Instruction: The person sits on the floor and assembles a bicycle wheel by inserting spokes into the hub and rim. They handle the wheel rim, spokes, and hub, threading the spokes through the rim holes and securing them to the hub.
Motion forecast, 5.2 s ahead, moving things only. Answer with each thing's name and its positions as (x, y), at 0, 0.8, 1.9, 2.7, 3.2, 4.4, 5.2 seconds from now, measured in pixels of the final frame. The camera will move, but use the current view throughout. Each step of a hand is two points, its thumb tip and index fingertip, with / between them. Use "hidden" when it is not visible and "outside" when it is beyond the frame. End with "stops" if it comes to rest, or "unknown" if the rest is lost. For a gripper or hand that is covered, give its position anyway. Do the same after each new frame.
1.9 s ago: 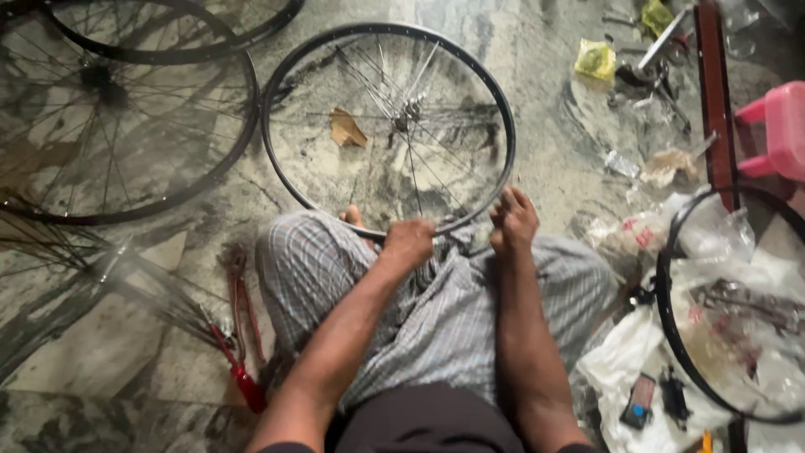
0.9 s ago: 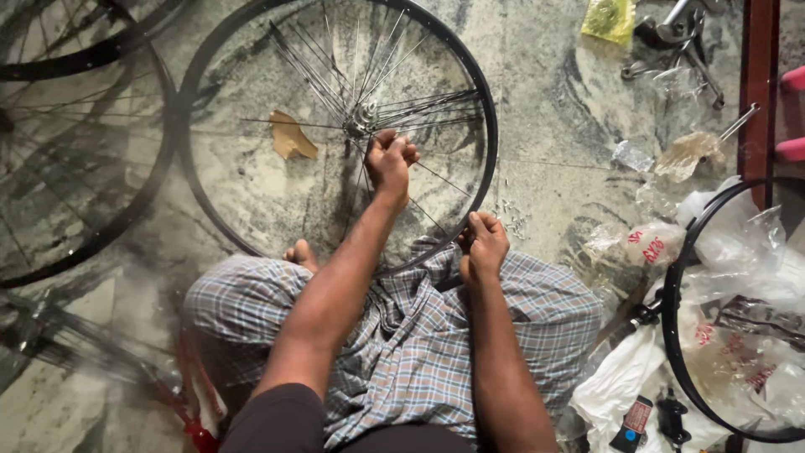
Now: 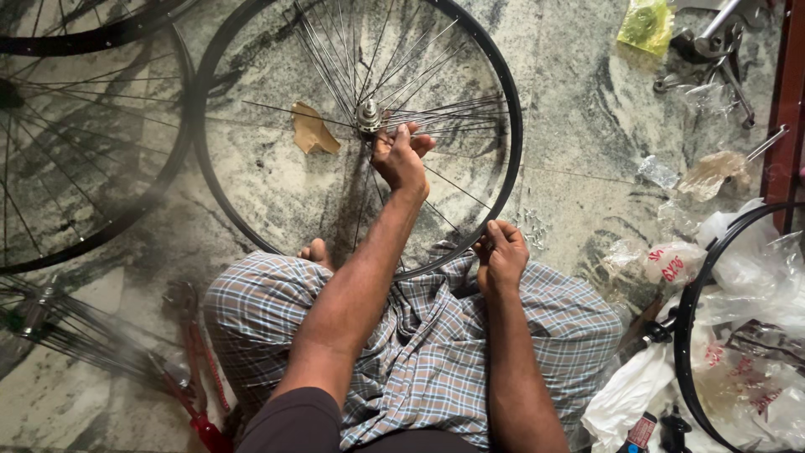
partly laced black bicycle wheel with silver hub: (357, 123) (357, 127) (375, 134) (379, 137) (382, 138) (361, 137) (360, 139)
left hand: (401, 127)/(395, 118) (408, 122)/(408, 134) (456, 221)/(447, 238) (456, 220)/(447, 231) (460, 225)/(453, 239) (455, 226)/(443, 220) (456, 227)/(445, 222)
right hand: (495, 223)/(495, 224) (495, 223)/(496, 223) (484, 228)/(485, 229) (483, 241)/(485, 242) (486, 242)/(486, 241) (461, 255)/(463, 248) (466, 248)/(467, 240)

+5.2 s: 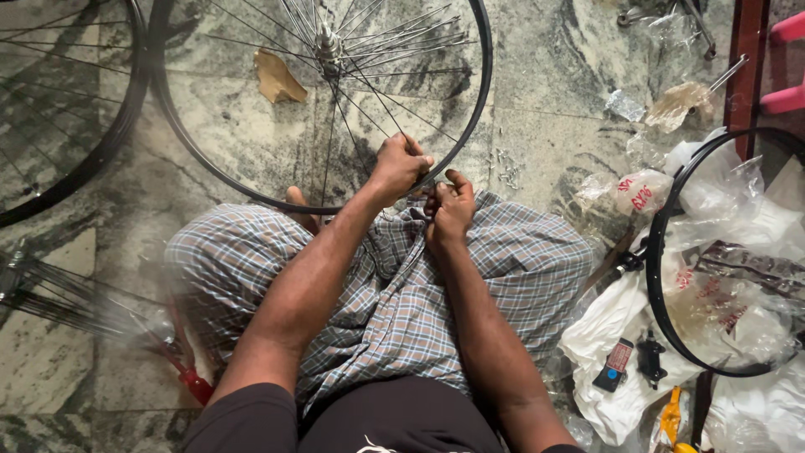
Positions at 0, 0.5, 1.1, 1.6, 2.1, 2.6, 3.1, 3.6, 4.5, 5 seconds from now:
partly laced black bicycle wheel with silver hub: (322, 65) (322, 63) (323, 56) (324, 60) (327, 62) (351, 73) (348, 66) (344, 62) stops
left hand: (431, 160)/(419, 155) (432, 159)/(420, 155) (433, 159)/(420, 155) (432, 159)/(419, 154) (431, 159)/(409, 153) (409, 213)/(409, 211) (420, 178)/(402, 180) (435, 172)/(431, 178) (424, 166)/(415, 167) (430, 175)/(424, 179)
right hand: (443, 182)/(444, 174) (445, 179)/(442, 175) (445, 179)/(442, 174) (444, 177)/(441, 172) (446, 177)/(439, 185) (477, 185)/(479, 180) (472, 185)/(479, 177) (478, 173)/(479, 173) (468, 169)/(468, 166) (465, 171)/(465, 169)

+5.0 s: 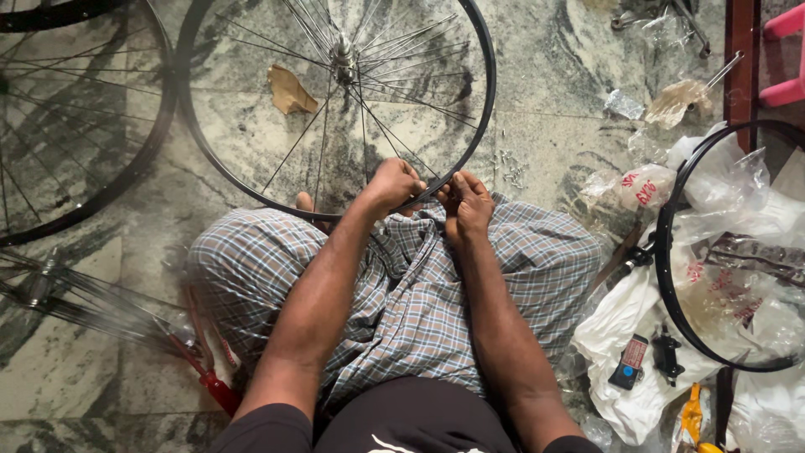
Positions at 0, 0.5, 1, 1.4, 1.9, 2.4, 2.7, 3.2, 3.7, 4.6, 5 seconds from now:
left hand: (425, 181)/(419, 185) (424, 174)/(412, 176) (425, 173)/(414, 174) (427, 171)/(413, 171) (425, 169)/(412, 169) (425, 174)/(411, 172) (419, 173)/(411, 171) (378, 165)/(362, 151) (413, 142)/(392, 121) (406, 131)/(407, 127) (423, 154)/(423, 152)
right hand: (459, 176)/(460, 174) (431, 201)/(430, 198) (436, 189)/(429, 192) (439, 188)/(433, 190) (438, 189)/(432, 190) (436, 190)/(432, 190) (439, 191)/(436, 197) (421, 135)/(423, 127) (403, 63)/(402, 49) (412, 124)/(416, 124) (487, 116)/(484, 106)

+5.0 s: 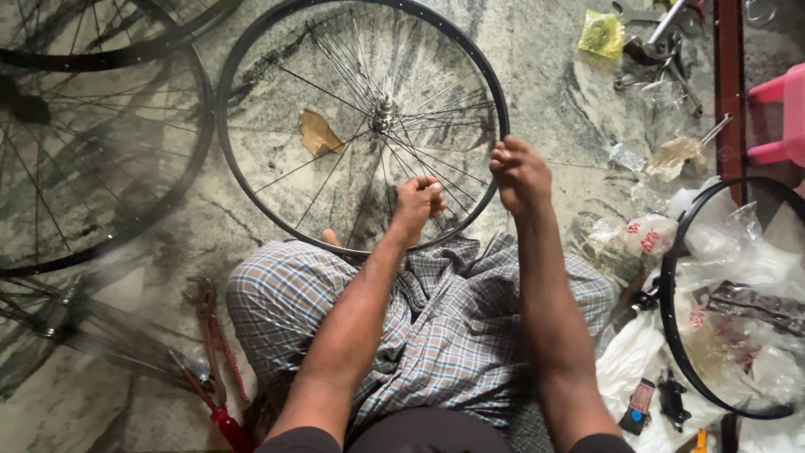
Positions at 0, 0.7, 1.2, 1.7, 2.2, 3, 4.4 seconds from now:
partly laced black bicycle wheel with silver hub: (364, 123) (362, 112) (356, 108) (358, 109) (358, 111) (359, 117) (352, 107)
left hand: (437, 188)/(436, 187) (442, 203)/(436, 212) (439, 200)/(433, 208) (440, 195)/(435, 201) (440, 200)/(431, 204) stops
right hand: (499, 155)/(496, 146) (471, 218)/(475, 212) (463, 216)/(464, 212) (462, 213)/(463, 211) (448, 231)/(448, 226) (449, 226)/(445, 228) (446, 223)/(450, 216)

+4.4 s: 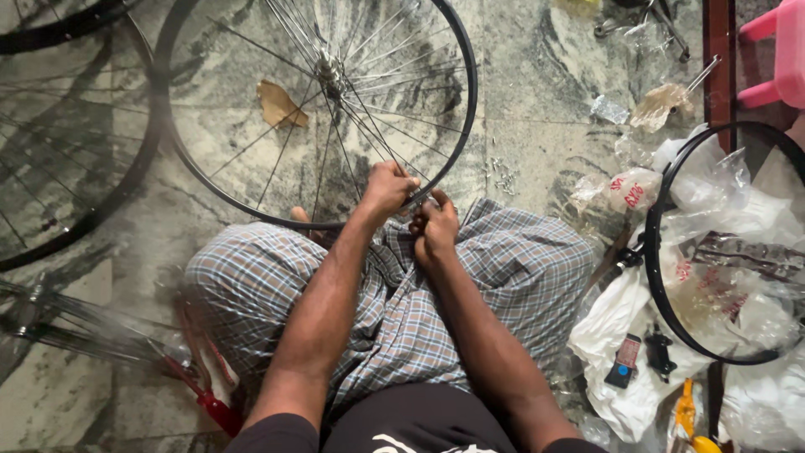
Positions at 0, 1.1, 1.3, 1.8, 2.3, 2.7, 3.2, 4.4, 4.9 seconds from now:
left hand: (420, 181)/(408, 185) (361, 179)/(346, 156) (364, 183)/(346, 149) (408, 175)/(391, 169) (401, 176)/(400, 179) (410, 177)/(407, 178) (411, 174)/(405, 177) stops
right hand: (427, 204)/(431, 196) (459, 188)/(458, 185) (445, 185)/(447, 185) (437, 186)/(439, 187) (436, 188)/(438, 189) (437, 187)/(437, 189) (433, 194)/(432, 193) (427, 194)/(426, 192) (429, 189)/(424, 187)

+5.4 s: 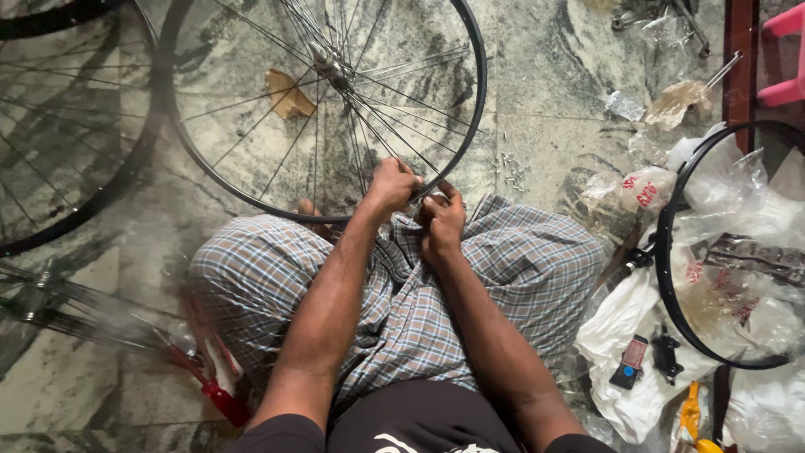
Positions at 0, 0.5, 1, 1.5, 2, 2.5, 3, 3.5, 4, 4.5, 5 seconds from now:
partly laced black bicycle wheel with silver hub: (322, 76) (325, 77) (357, 109) (360, 162) (387, 180) (367, 148) (353, 110) (351, 98) (350, 104) (357, 106) (344, 93)
left hand: (422, 178)/(413, 182) (415, 179)/(409, 182) (377, 213)/(365, 200) (390, 259)/(382, 241) (400, 271)/(398, 266) (398, 191)/(384, 170) (393, 146)/(387, 141) (394, 142)/(381, 135) (396, 140)/(397, 132) (410, 155)/(409, 147) (429, 193)/(427, 195)
right hand: (430, 196)/(435, 184) (434, 192)/(425, 192) (479, 200)/(472, 207) (470, 242)/(470, 239) (488, 253)/(488, 249) (441, 190)/(437, 190) (371, 92)/(368, 101) (364, 77)/(370, 90) (450, 100)/(447, 103) (455, 224)/(449, 218) (470, 196)/(471, 192)

